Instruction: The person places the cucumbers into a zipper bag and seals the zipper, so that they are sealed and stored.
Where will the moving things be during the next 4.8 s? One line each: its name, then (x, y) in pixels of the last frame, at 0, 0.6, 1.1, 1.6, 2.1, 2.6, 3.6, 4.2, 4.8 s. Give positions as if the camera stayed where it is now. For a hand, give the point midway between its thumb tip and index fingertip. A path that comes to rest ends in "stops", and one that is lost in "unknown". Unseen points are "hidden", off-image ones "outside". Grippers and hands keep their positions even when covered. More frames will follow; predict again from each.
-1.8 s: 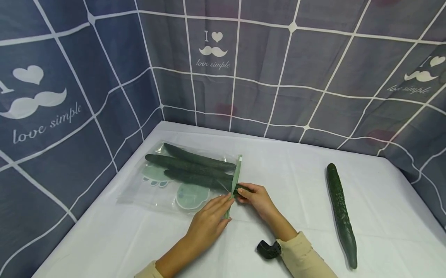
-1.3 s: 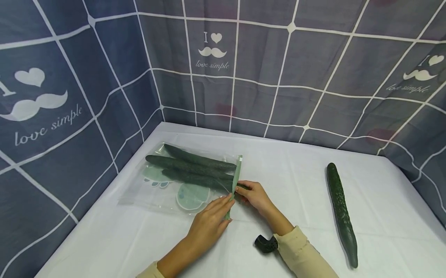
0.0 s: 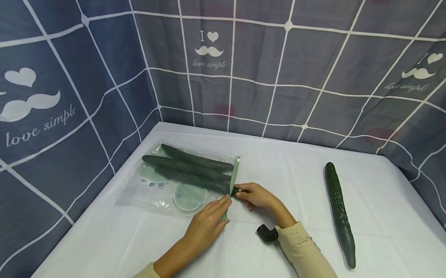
dark green cucumber: (197, 180) (194, 179) (191, 180) stops
right hand: (232, 192) (231, 192) (229, 193) (229, 192) (227, 191) (229, 192) (255, 196) (277, 199) (303, 214)

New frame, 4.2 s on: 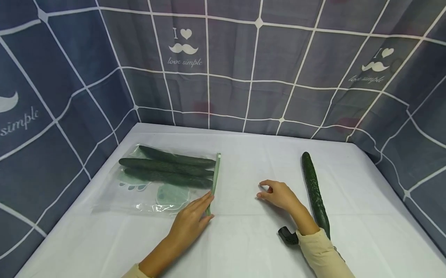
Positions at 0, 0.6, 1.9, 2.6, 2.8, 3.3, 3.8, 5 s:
dark green cucumber: (315, 198) (315, 198) (322, 195) (337, 186) (326, 188) (274, 191) (258, 199) (232, 184)
right hand: (257, 191) (282, 203) (338, 222) (369, 208) (361, 209) (318, 209) (297, 213) (270, 192)

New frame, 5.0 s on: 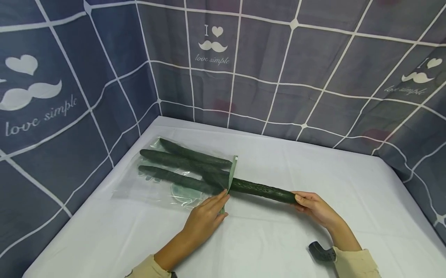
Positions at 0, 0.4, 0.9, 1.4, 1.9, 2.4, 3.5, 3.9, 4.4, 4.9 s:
dark green cucumber: (252, 188) (237, 185) (209, 179) (188, 176) (194, 174) (200, 167) (188, 164) (185, 167) (181, 170) (176, 174)
left hand: (227, 207) (226, 207) (226, 207) (226, 207) (227, 207) (227, 208) (227, 206) (228, 207) (229, 209) (237, 222)
right hand: (291, 199) (276, 200) (244, 194) (226, 188) (231, 191) (225, 193) (227, 192) (225, 189) (225, 189) (246, 174)

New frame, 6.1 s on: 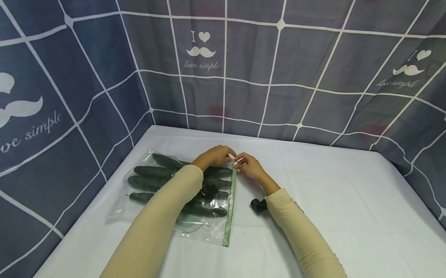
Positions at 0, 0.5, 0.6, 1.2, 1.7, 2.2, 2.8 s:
right hand: (233, 165) (234, 166) (233, 167) (233, 175) (232, 186) (230, 202) (228, 219)

